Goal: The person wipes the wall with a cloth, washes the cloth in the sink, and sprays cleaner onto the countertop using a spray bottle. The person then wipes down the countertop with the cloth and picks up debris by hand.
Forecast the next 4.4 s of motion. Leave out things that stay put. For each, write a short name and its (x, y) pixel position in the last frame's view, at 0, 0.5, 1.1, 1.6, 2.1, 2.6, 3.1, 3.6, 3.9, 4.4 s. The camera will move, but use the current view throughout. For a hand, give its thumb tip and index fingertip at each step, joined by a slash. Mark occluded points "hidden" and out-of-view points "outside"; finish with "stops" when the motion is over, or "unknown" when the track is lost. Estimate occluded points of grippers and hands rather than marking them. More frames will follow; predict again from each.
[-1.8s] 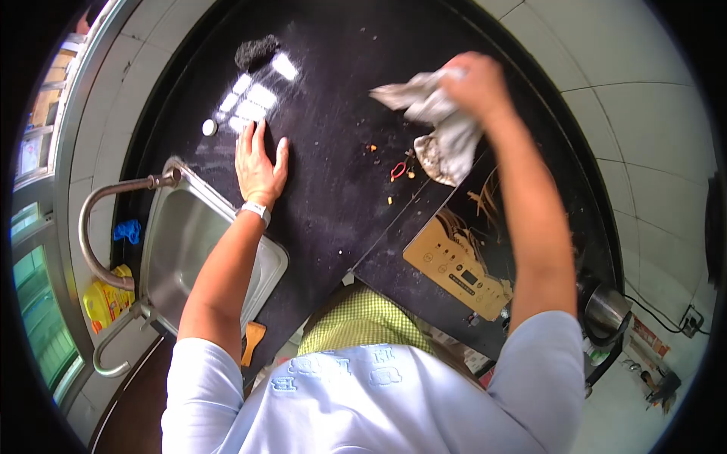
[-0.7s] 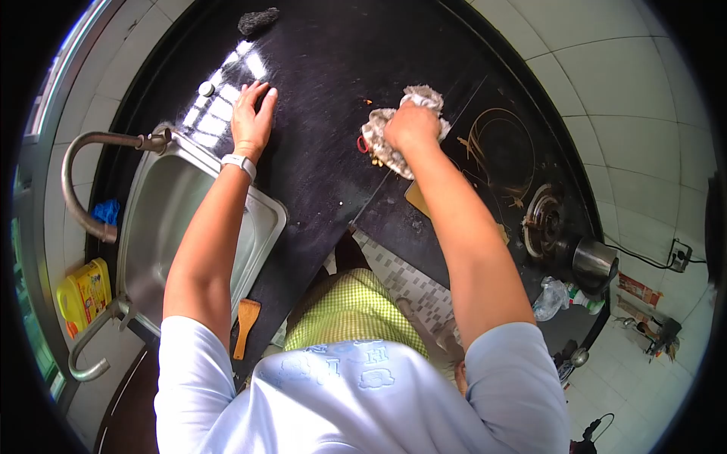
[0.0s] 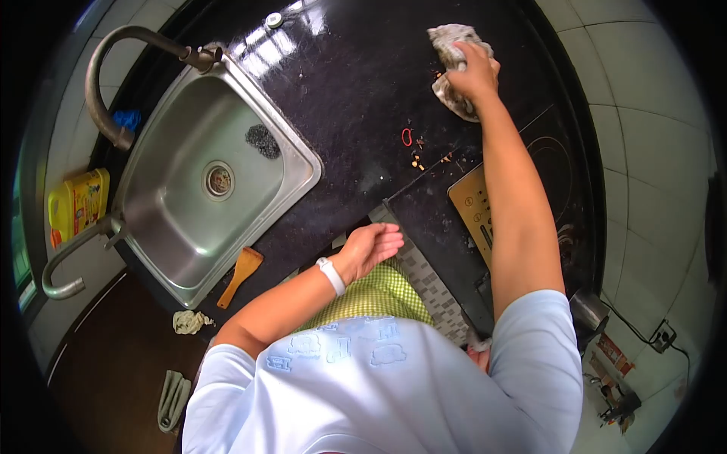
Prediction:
dirty white cloth: (458, 66) (401, 168) (460, 112) (412, 136) (388, 191) (426, 260) (431, 316) (375, 373) (350, 414) (271, 444)
small debris with red rubber band: (412, 146) (412, 146) (412, 146) (412, 146) hidden hidden hidden (298, 340) (282, 399) (294, 413)
left hand: (382, 222)/(396, 229) (376, 209)/(391, 209) (374, 206)/(390, 202) (380, 205)/(395, 205) (385, 201)/(398, 197) (376, 204)/(385, 204) (361, 247)/(370, 250) (285, 337)/(289, 338) (273, 396)/(272, 394) (291, 414)/(290, 412)
right hand: (454, 72)/(453, 44) (411, 180)/(399, 178) (481, 119)/(475, 101) (417, 165)/(430, 140) (386, 222)/(395, 201) (451, 259)/(455, 249) (462, 323)/(471, 291) (400, 395)/(385, 371) (368, 449)/(352, 438) outside

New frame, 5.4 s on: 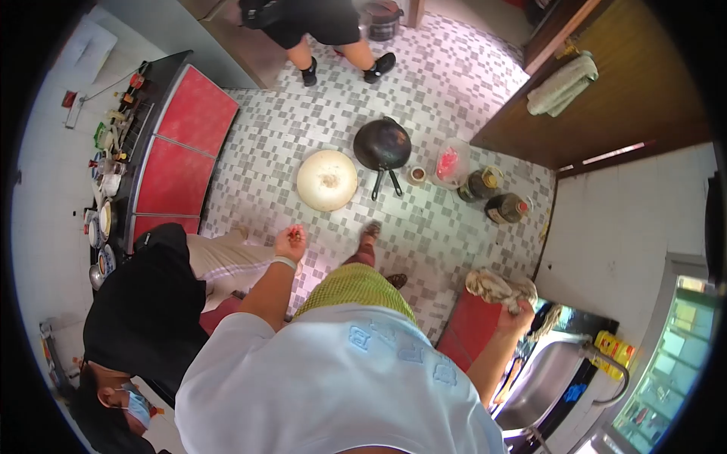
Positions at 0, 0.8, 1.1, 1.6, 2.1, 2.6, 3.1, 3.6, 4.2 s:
dirty white cloth: (500, 289) (468, 293) (469, 278) (481, 275) (462, 288) (448, 284) (431, 221) (399, 159) (396, 89)
small debris with red rubber band: (295, 235) (267, 192) (268, 174) (284, 160) (260, 152) (232, 134) (226, 125) (210, 98) (246, 40)
left hand: (295, 221)/(296, 224) (266, 178)/(264, 176) (267, 161)/(268, 159) (277, 150)/(279, 150) (249, 144)/(262, 136) (223, 131)/(233, 122) (221, 116)/(227, 110) (208, 91)/(212, 89) (247, 34)/(249, 34)
right hand: (521, 305)/(525, 295) (493, 305)/(497, 303) (493, 294)/(497, 292) (503, 283)/(505, 282) (488, 290)/(489, 289) (480, 291)/(480, 285) (456, 228)/(457, 228) (424, 160)/(430, 163) (418, 83)/(424, 88)

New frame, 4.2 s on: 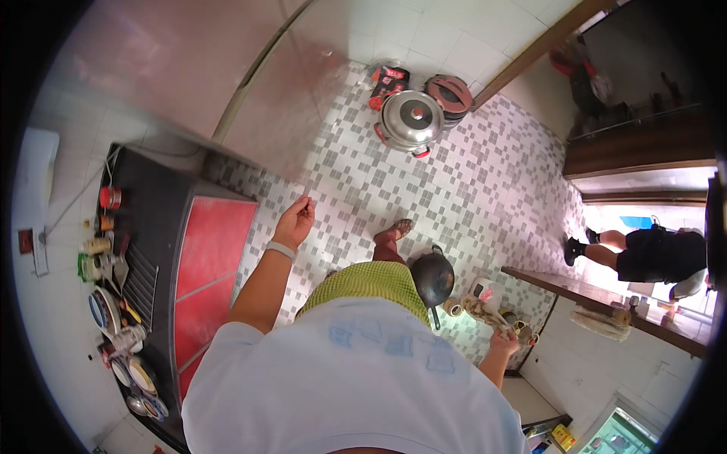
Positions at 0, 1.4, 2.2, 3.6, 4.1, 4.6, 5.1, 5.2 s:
dirty white cloth: (486, 314) (536, 269) (550, 263) (486, 180) (461, 204) (448, 235) (445, 227) (442, 230)
small debris with red rubber band: (304, 210) hidden (609, 213) (575, 270) (578, 266) (578, 260) stops
left hand: (304, 193)/(306, 191) (592, 137)/(592, 140) (612, 217)/(608, 219) (573, 279)/(573, 279) (577, 274)/(577, 273) (577, 270)/(575, 271) (579, 263)/(578, 264) (580, 264)/(579, 265)
right hand: (511, 333)/(511, 326) (538, 285)/(534, 286) (552, 268)/(543, 272) (492, 166)/(474, 157) (457, 199)/(441, 188) (443, 234)/(426, 223) (438, 228)/(422, 220) (435, 231)/(418, 222)

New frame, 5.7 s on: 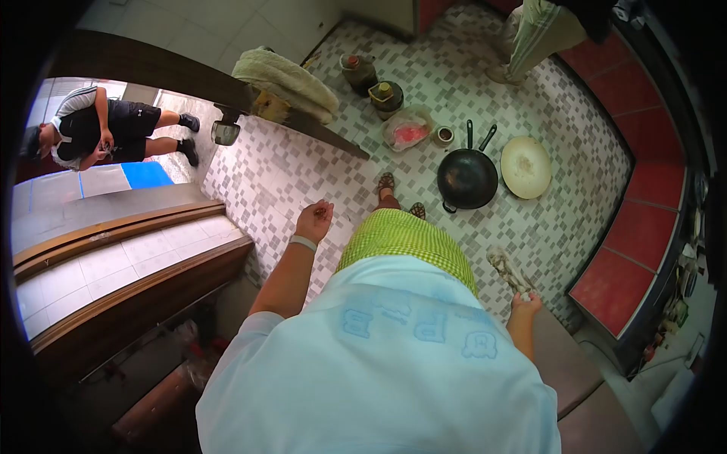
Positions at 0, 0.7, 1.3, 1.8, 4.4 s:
dirty white cloth: (510, 272) (513, 304) (525, 316) (556, 288) (602, 305)
small debris with red rubber band: (321, 213) (360, 171) (371, 170) (389, 197) hidden
left hand: (319, 199)/(322, 199) (361, 158)/(364, 160) (370, 158)/(373, 157) (379, 189)/(386, 183) (438, 174)/(433, 181)
right hand: (532, 291)/(533, 291) (531, 328)/(532, 329) (542, 338)/(543, 337) (573, 305)/(569, 306) (613, 317)/(611, 317)

